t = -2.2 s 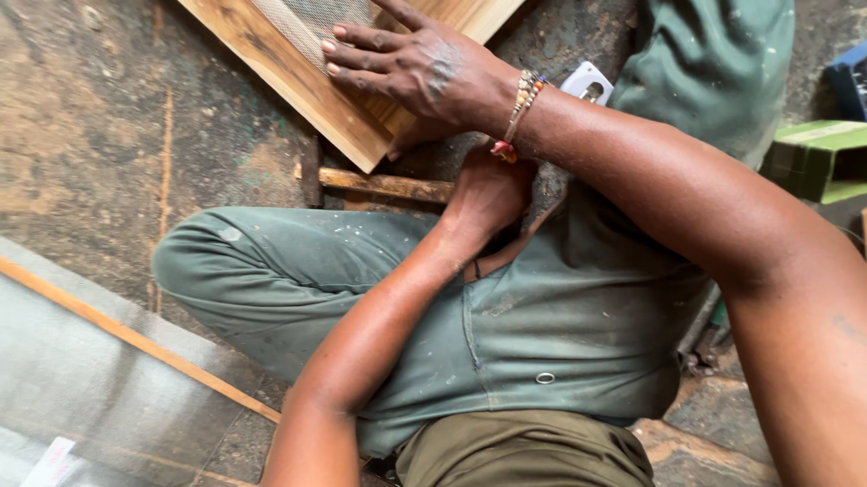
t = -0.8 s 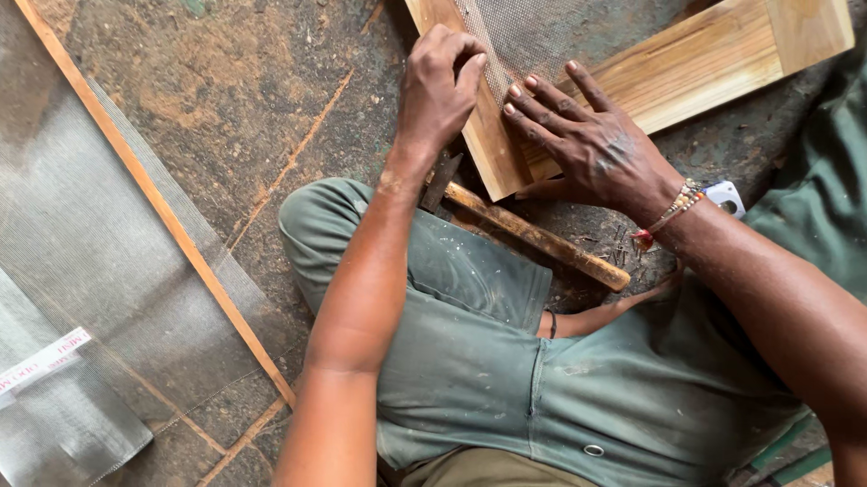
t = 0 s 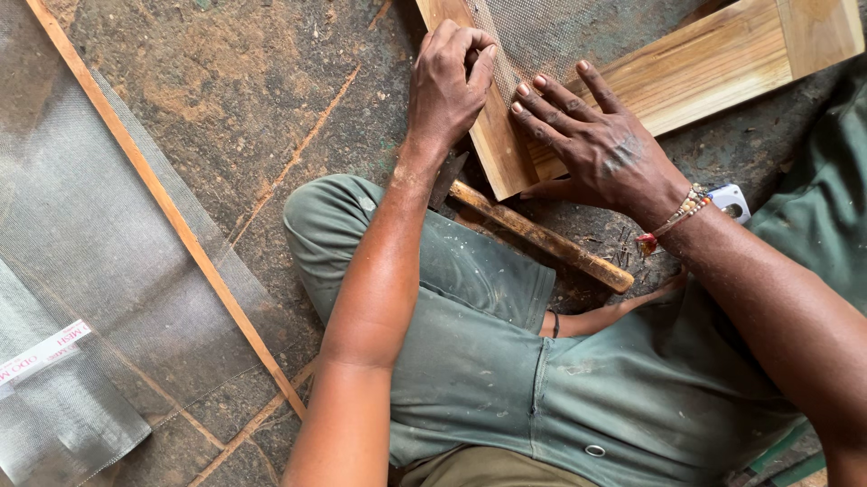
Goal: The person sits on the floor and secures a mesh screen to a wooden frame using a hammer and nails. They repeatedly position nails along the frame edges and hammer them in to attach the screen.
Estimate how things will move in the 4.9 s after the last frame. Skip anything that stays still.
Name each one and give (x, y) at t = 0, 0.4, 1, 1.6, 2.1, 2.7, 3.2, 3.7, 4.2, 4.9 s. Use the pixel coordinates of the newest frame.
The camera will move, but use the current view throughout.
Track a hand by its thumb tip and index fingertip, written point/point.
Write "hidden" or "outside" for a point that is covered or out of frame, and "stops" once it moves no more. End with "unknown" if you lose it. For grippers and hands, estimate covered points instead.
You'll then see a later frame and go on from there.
hammer with wooden handle: (522, 226) (522, 226) (522, 226) (522, 226) (515, 223) (588, 121) (554, 80) (562, 70) (566, 90) (554, 84)
small metal nail: (493, 45) (492, 51) (493, 51) (491, 58) (473, 59) (457, 65) (443, 61) (445, 51) (455, 57) (437, 60)
left hand: (491, 48)/(486, 51) (491, 54)/(485, 59) (495, 50)/(490, 53) (494, 53)/(489, 55) (494, 46)/(490, 47) (494, 43)/(491, 46) (492, 39)/(487, 40) (495, 37)/(487, 39) (510, 37)/(491, 36) (523, 68)/(438, 27)
right hand: (530, 202)/(511, 105) (531, 205)/(513, 106) (532, 203)/(512, 107) (525, 203)/(509, 106) (532, 255)/(547, 238) (606, 208)/(624, 161) (594, 161)/(573, 108) (590, 158)/(573, 109) (601, 163)/(580, 111) (590, 157)/(569, 104)

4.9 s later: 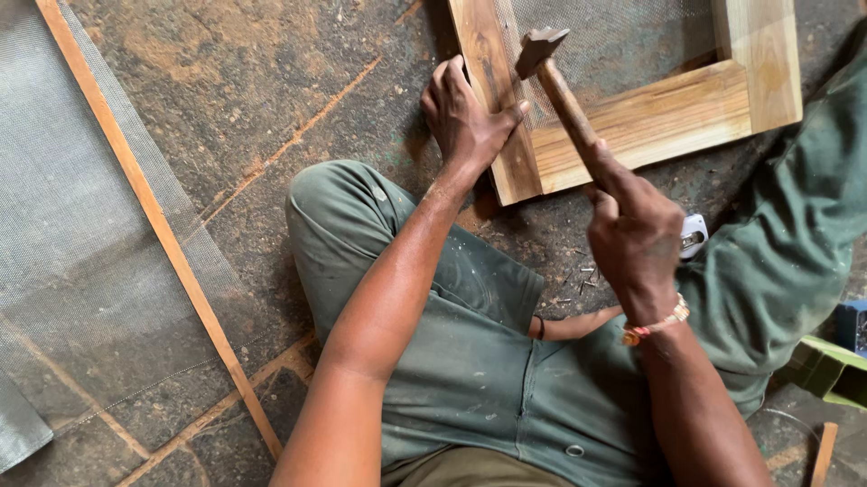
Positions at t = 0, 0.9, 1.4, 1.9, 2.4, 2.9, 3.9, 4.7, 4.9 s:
hammer with wooden handle: (576, 122) (566, 123) (609, 86) (608, 84) (580, 130) (593, 142) (546, 322) stops
wooden frame with mesh screen: (612, 34) (612, 34) (612, 34) (612, 34) (612, 34) (612, 34) outside (631, 16) (605, 43)
left hand: (527, 108)/(458, 56) (527, 101)/(464, 52) (529, 102)/(466, 51) (533, 104)/(466, 52) (532, 111)/(467, 56) (535, 106)/(472, 54) (531, 113)/(470, 53) (520, 90)/(454, 32) (515, 79)/(445, 21)
right hand: (603, 185)/(601, 137) (604, 188)/(596, 143) (620, 176)/(626, 124) (633, 151)/(627, 101) (609, 187)/(609, 151) (620, 204)/(617, 170) (726, 133)/(818, 103) (765, 170)/(791, 152) (711, 218)/(710, 209)

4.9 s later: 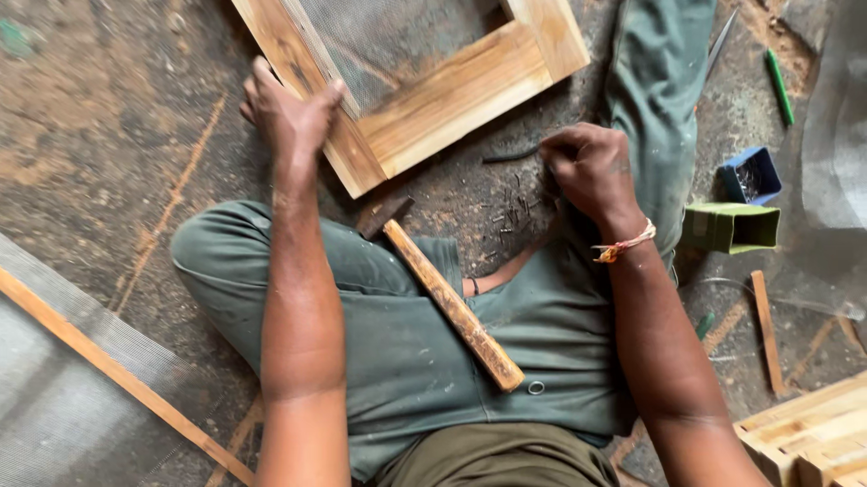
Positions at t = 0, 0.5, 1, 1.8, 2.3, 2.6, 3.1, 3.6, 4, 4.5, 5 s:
wooden frame with mesh screen: (400, 30) (390, 48) (386, 52) (388, 33) (388, 33) (409, 43) (394, 2) stops
small metal nail: hidden hidden hidden (494, 170) (416, 115) (336, 100) (349, 108) (350, 110) (352, 112) stops
left hand: (343, 88)/(254, 59) (323, 78)/(236, 56) (315, 72)/(223, 49) (424, 124)/(425, 119) (405, 123)/(409, 124) (330, 101)/(328, 104) (345, 109)/(340, 112) (346, 111)/(340, 116) (350, 112)/(344, 117) stops
right hand: (550, 147)/(546, 140) (539, 194)/(538, 198) (522, 181)/(527, 178) (497, 171)/(498, 163) (432, 155)/(437, 121) (359, 192)/(365, 106) (364, 195)/(367, 116) (370, 192)/(379, 102) (372, 192)/(380, 101) (374, 193)/(379, 101) (429, 293)/(440, 282)

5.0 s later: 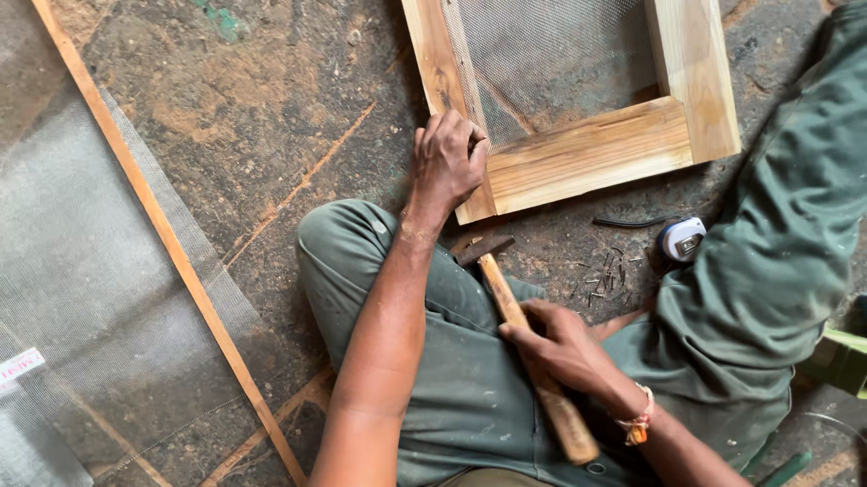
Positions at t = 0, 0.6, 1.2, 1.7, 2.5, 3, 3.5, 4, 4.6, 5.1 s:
hammer with wooden handle: (528, 345) (544, 175) (540, 164) (544, 162) (527, 168) (539, 138) (542, 112) (544, 131) (522, 162) (540, 161)
left hand: (481, 143)/(476, 142) (480, 140)/(475, 142) (480, 139)/(475, 141) (481, 141)/(477, 141) (468, 108)/(419, 85) (468, 106)/(424, 83) (470, 105)/(430, 86) (471, 101)/(429, 84) stops
right hand: (505, 327)/(516, 317) (557, 211)/(565, 155) (553, 207)/(549, 155) (557, 203)/(556, 153) (551, 206)/(540, 163) (555, 191)/(555, 148) (578, 172)/(562, 134) (590, 167)/(568, 128) (558, 203)/(535, 161) (571, 200)/(555, 158)

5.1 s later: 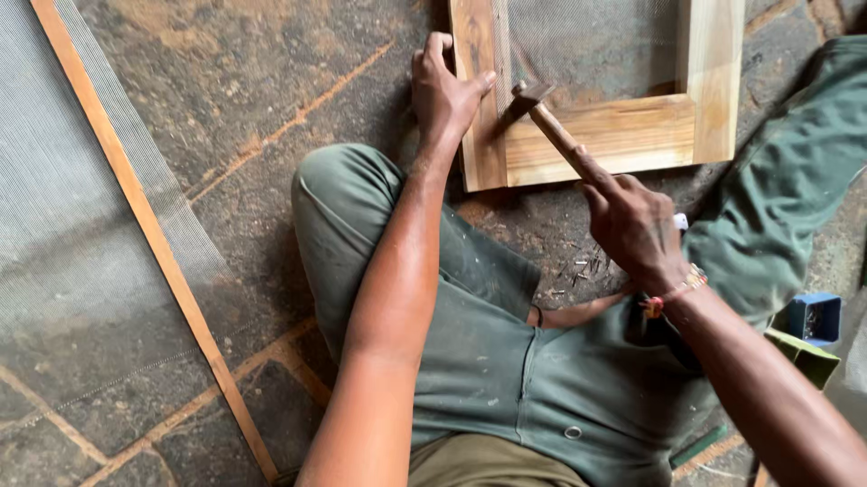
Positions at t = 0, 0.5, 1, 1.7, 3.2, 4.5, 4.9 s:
hammer with wooden handle: (569, 146) (558, 153) (543, 307) (558, 300) stops
wooden frame with mesh screen: (593, 35) (593, 35) (593, 35) outside (666, 4) (696, 22) (713, 26)
left hand: (492, 71)/(449, 38) (494, 74)/(455, 43) (541, 103)/(546, 67) (563, 182)/(577, 122) (565, 186)/(585, 131) (577, 181)/(580, 124) (597, 184)/(598, 128)
right hand: (587, 192)/(583, 146) (581, 189)/(580, 156) (553, 283)/(556, 251) (582, 163)/(612, 110) (669, 179)/(701, 146) (799, 357)/(808, 358) (799, 357)/(806, 354)

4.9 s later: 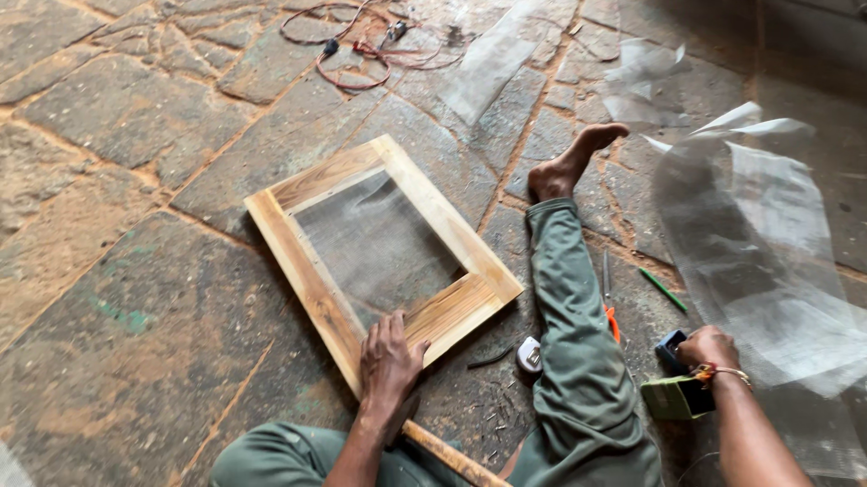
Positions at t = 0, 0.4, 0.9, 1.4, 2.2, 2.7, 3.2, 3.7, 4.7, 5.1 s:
wooden frame with mesh screen: (382, 252) (382, 252) (382, 252) (382, 252) (382, 252) (382, 252) (382, 252) (379, 270) (389, 283) (389, 283)
bunch of small nails: (681, 352) (700, 346) (631, 306) (466, 362) (456, 379) stops
small metal nail: hidden hidden hidden hidden (466, 352) (451, 341) (363, 307) (364, 310) stops
left hand: (427, 345)/(399, 315) (428, 331)/(402, 300) (415, 321)/(389, 296) (410, 318)/(382, 294) (409, 314)/(386, 298) (445, 345)/(446, 330) (361, 311)/(362, 309) (361, 310)/(360, 316) (363, 314)/(363, 316) (365, 317)/(362, 313)
right hand: (682, 350)/(686, 344) (712, 337)/(704, 338) (651, 301)/(650, 295) (470, 347)/(468, 346) (466, 352)/(467, 349) (456, 341)/(452, 338) (390, 347)/(384, 301) (383, 350)/(378, 300) stops

